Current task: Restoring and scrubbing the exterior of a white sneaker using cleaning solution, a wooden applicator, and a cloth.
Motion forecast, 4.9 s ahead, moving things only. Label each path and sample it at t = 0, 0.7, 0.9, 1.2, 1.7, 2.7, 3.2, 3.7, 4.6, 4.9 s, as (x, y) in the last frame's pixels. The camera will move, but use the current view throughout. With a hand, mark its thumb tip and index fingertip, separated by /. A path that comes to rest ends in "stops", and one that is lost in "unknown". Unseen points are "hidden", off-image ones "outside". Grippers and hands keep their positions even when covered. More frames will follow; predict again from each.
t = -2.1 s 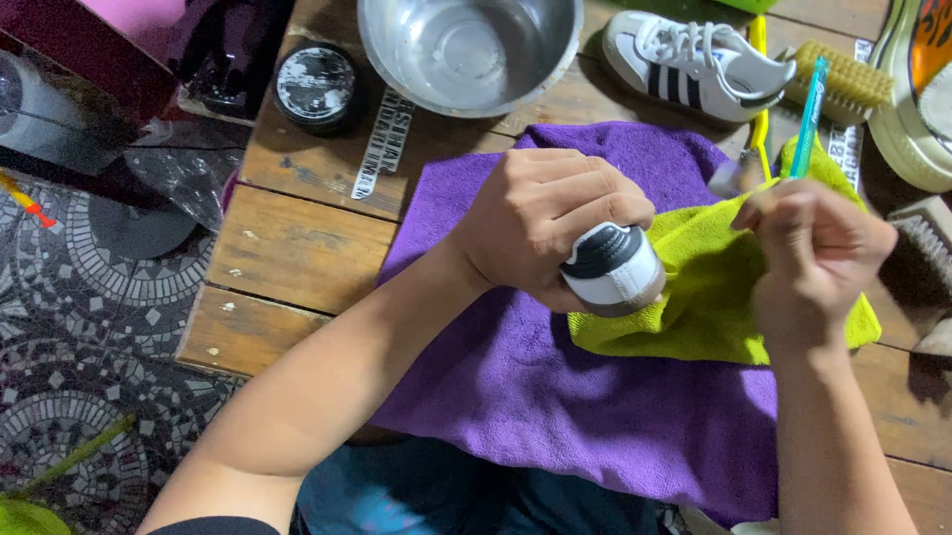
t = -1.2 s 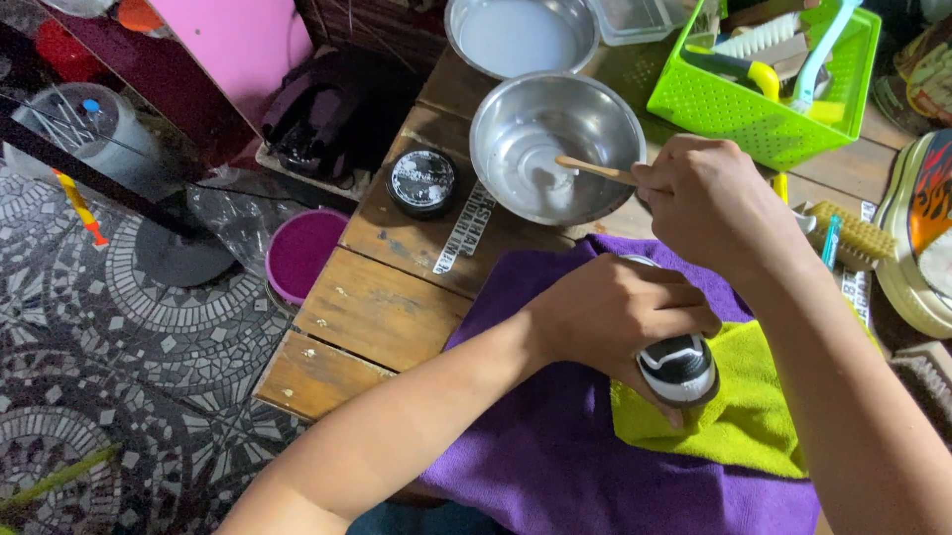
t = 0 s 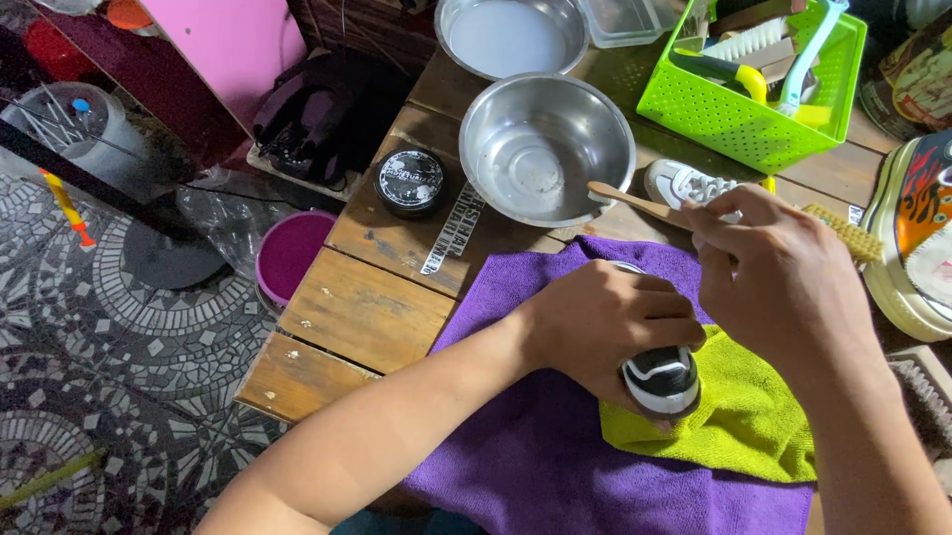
small white sneaker with black stripes: (659, 377) (649, 346) (649, 340) (649, 348) (648, 357) (643, 364) (641, 350) (628, 332) (636, 340) (628, 341)
wooden toothbrush: (649, 207) (733, 293) (767, 302) (706, 386) (697, 371) (690, 365) (684, 350) (680, 349) (695, 329) (679, 335)
left hand: (679, 426)/(694, 344) (683, 414)/(677, 326) (691, 391)/(680, 323) (683, 385)/(685, 329) (693, 375)/(686, 334) (689, 374)/(679, 341) (687, 360)/(683, 328) (679, 351)/(677, 310) (686, 384)/(680, 312) (681, 371)/(681, 316)
right hand: (716, 238)/(683, 221) (756, 301)/(761, 316) (813, 314)/(814, 365) (731, 384)/(730, 383) (724, 369)/(719, 367) (719, 366)/(717, 359) (714, 354)/(715, 348) (711, 354)/(706, 352) (722, 337)/(708, 342) (710, 347)/(698, 351)

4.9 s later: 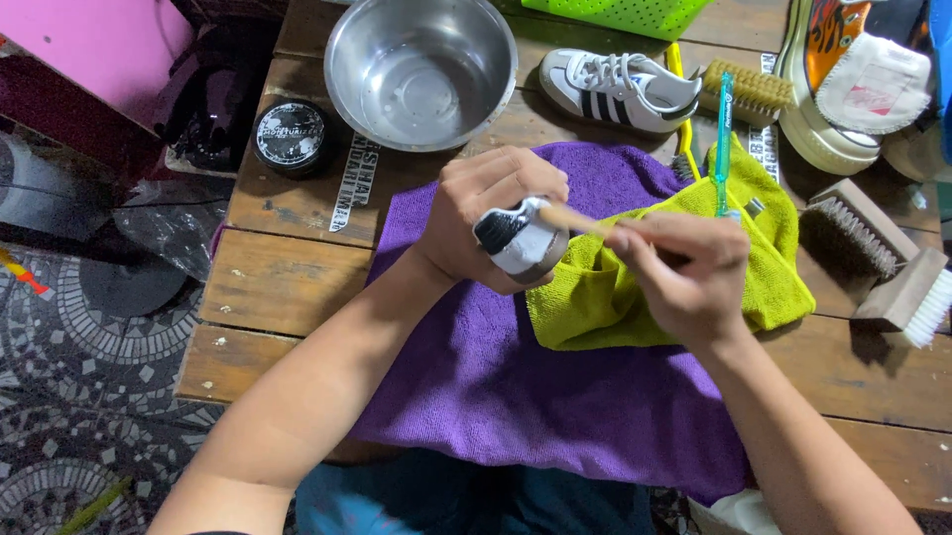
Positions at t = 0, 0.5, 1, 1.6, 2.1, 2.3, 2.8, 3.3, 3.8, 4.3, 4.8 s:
small white sneaker with black stripes: (521, 241) (525, 236) (579, 256) (590, 215) (579, 193) (577, 193) (571, 188) (571, 191) (571, 191) (582, 199) (574, 191)
wooden toothbrush: (583, 224) (592, 260) (672, 240) (658, 223) (659, 210) (672, 192) (642, 214) (641, 213) (669, 181) (648, 204) (608, 235)
left hand: (575, 256)/(567, 201) (551, 268)/(558, 211) (607, 281)/(555, 238) (602, 250)/(573, 205) (607, 243)/(566, 175) (603, 235)/(563, 176) (593, 223)/(553, 176) (585, 223)/(545, 185) (579, 220)/(553, 177) (607, 220)/(568, 187) (584, 242)/(559, 185)
right hand: (611, 228)/(605, 235) (617, 265)/(634, 246) (689, 243)/(699, 234) (680, 227)/(709, 217) (681, 218)/(712, 204) (688, 204)/(715, 199) (667, 211)/(676, 229) (662, 216)/(667, 225) (682, 191)/(683, 202) (667, 219)/(693, 216) (616, 248)/(656, 234)

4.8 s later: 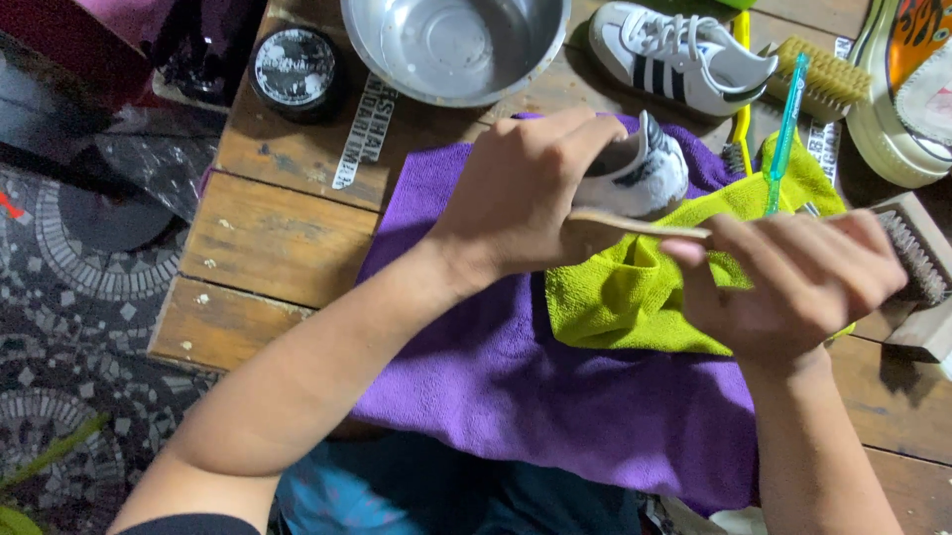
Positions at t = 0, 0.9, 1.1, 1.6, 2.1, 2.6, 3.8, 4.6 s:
small white sneaker with black stripes: (632, 175) (629, 158) (620, 146) (626, 168) (624, 209) (629, 229) (628, 224) (612, 190)
wooden toothbrush: (652, 229) (646, 217) (662, 212) (718, 180) (715, 202) (725, 222) (714, 208) (723, 217)
left hand: (644, 240)/(607, 165) (598, 209)/(624, 129) (649, 202)/(612, 49) (616, 199)/(618, 141) (639, 215)/(638, 162) (621, 226)/(641, 187) (636, 221)/(638, 176) (640, 210)/(619, 161)
right hand: (662, 246)/(705, 233) (656, 230)/(700, 225) (678, 226)/(717, 230) (747, 200)/(758, 202) (739, 219)/(749, 211) (750, 236)/(744, 228) (744, 221)/(730, 226) (742, 228)/(737, 229)

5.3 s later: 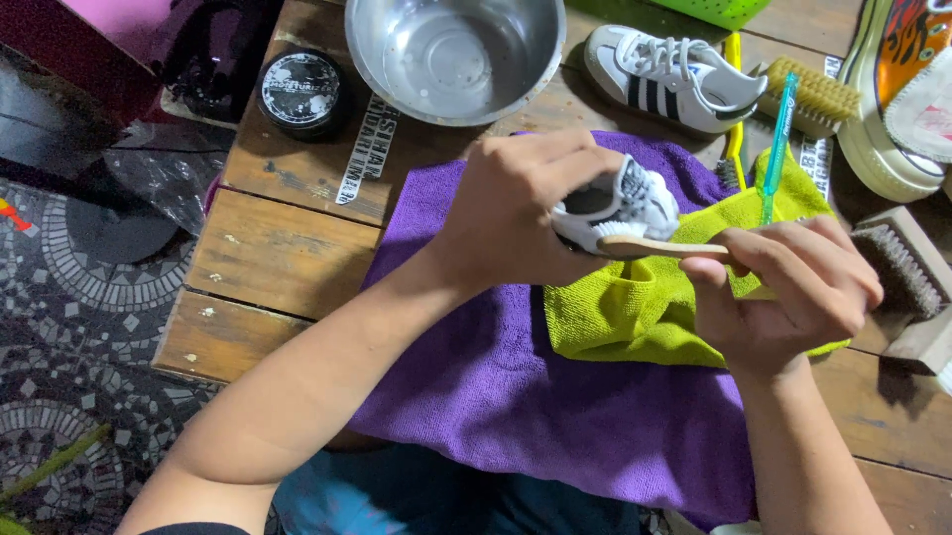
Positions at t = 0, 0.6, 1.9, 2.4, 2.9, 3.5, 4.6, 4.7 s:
small white sneaker with black stripes: (614, 208) (611, 189) (601, 173) (596, 165) (597, 164) (600, 170) (602, 184) (603, 186)
wooden toothbrush: (674, 250) (716, 216) (622, 221) (625, 202) (618, 204) (642, 201) (683, 174) (675, 176)
left hand: (648, 239)/(621, 182) (632, 201)/(600, 175) (572, 217)/(577, 159) (593, 218)/(575, 70) (617, 224)/(568, 71) (580, 224)/(575, 96) (596, 233)/(594, 135) (593, 233)/(597, 141)
right hand: (692, 261)/(719, 253) (735, 236)/(755, 235) (636, 229)/(668, 240) (641, 207)/(656, 223) (631, 205)/(642, 223) (654, 199)/(675, 211) (706, 186)/(709, 221) (699, 192)/(700, 219)

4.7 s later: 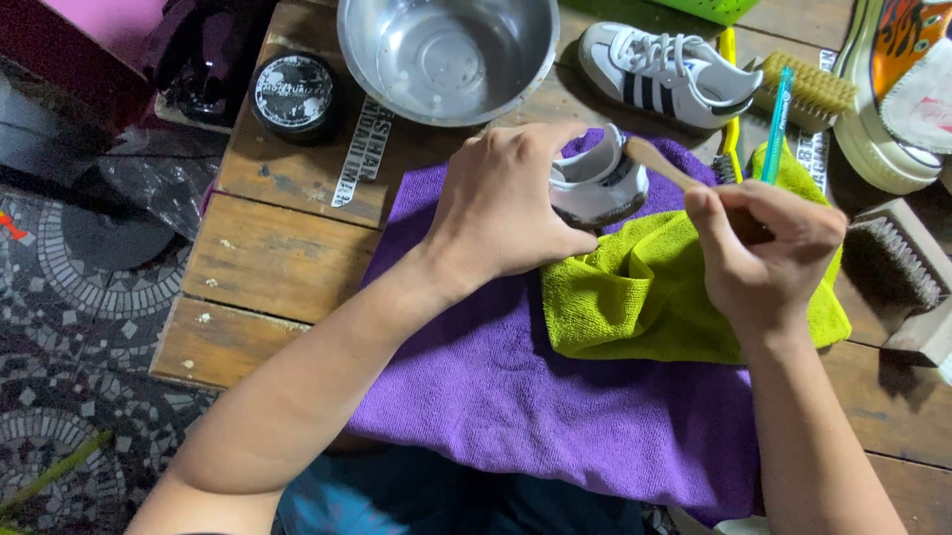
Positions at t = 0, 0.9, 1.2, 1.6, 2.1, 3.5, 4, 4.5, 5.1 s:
small white sneaker with black stripes: (598, 183) (582, 217) (585, 256) (602, 257) (595, 228) hidden (579, 165) (581, 195) (575, 203)
wooden toothbrush: (669, 171) (730, 184) stops
yellow-green microfiber cloth: (652, 294) (623, 301) (685, 281) (669, 280) (652, 235) (620, 212) (750, 247) (647, 222) (618, 198)
left hand: (589, 230)/(591, 137) (540, 230)/(615, 133) (575, 273)/(674, 163) (565, 268)/(642, 161) (569, 270)/(598, 132) (589, 238)/(602, 115) (586, 223)/(574, 114) (582, 256)/(596, 97) (579, 244)/(584, 97)
right hand: (694, 186)/(696, 214) (592, 349)/(609, 270) (713, 215)/(724, 238) (706, 243)/(670, 255) (622, 261)/(661, 246) (619, 283)/(605, 269) (855, 210)/(876, 180) (626, 238)/(657, 200) (614, 244)/(604, 249)

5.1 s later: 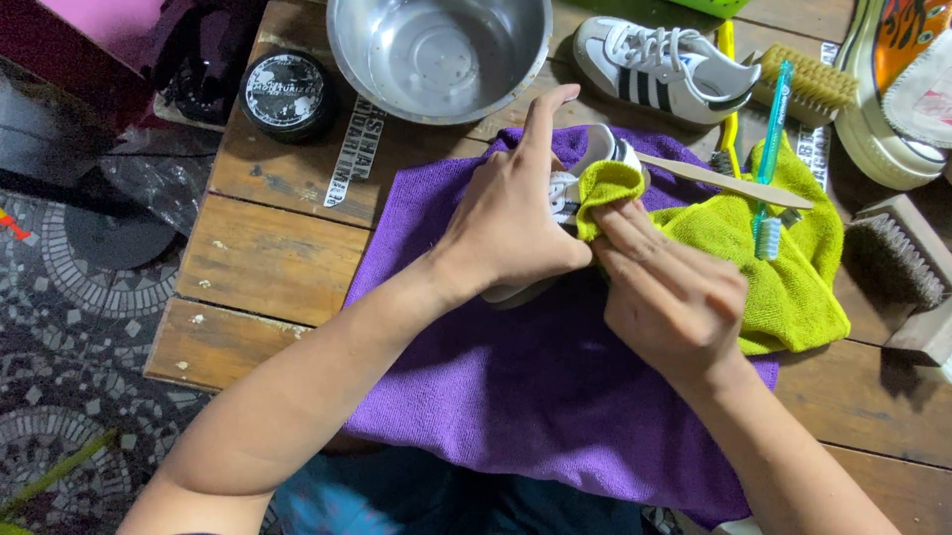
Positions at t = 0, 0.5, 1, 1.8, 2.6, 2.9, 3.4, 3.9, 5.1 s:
small white sneaker with black stripes: (570, 201) (620, 167) (585, 200) (573, 209) (584, 249) (582, 247) (576, 262) (584, 264) (586, 211)
wooden toothbrush: (720, 180) (720, 180) (720, 180) (720, 180) (720, 180) (720, 180) (694, 173) (702, 188) (753, 189)
yellow-green microfiber cloth: (613, 196) (589, 202) (653, 244) (646, 224) (652, 244) (683, 274) (669, 301) stops
left hand: (574, 242)/(578, 93) (599, 245)/(571, 91) (590, 251)/(571, 92) (565, 263)/(602, 92) (591, 327)/(643, 127) (604, 317)/(639, 115) (588, 278)/(671, 167) (619, 323)/(685, 174) (563, 194)/(609, 163)
right hand: (608, 243)/(598, 248) (631, 249)/(606, 255) (706, 209)/(663, 211) (702, 228)/(668, 224) (633, 262)/(634, 230) (678, 266)/(685, 259) (716, 187)/(722, 159) (709, 199)/(716, 188) (794, 166)/(801, 182)

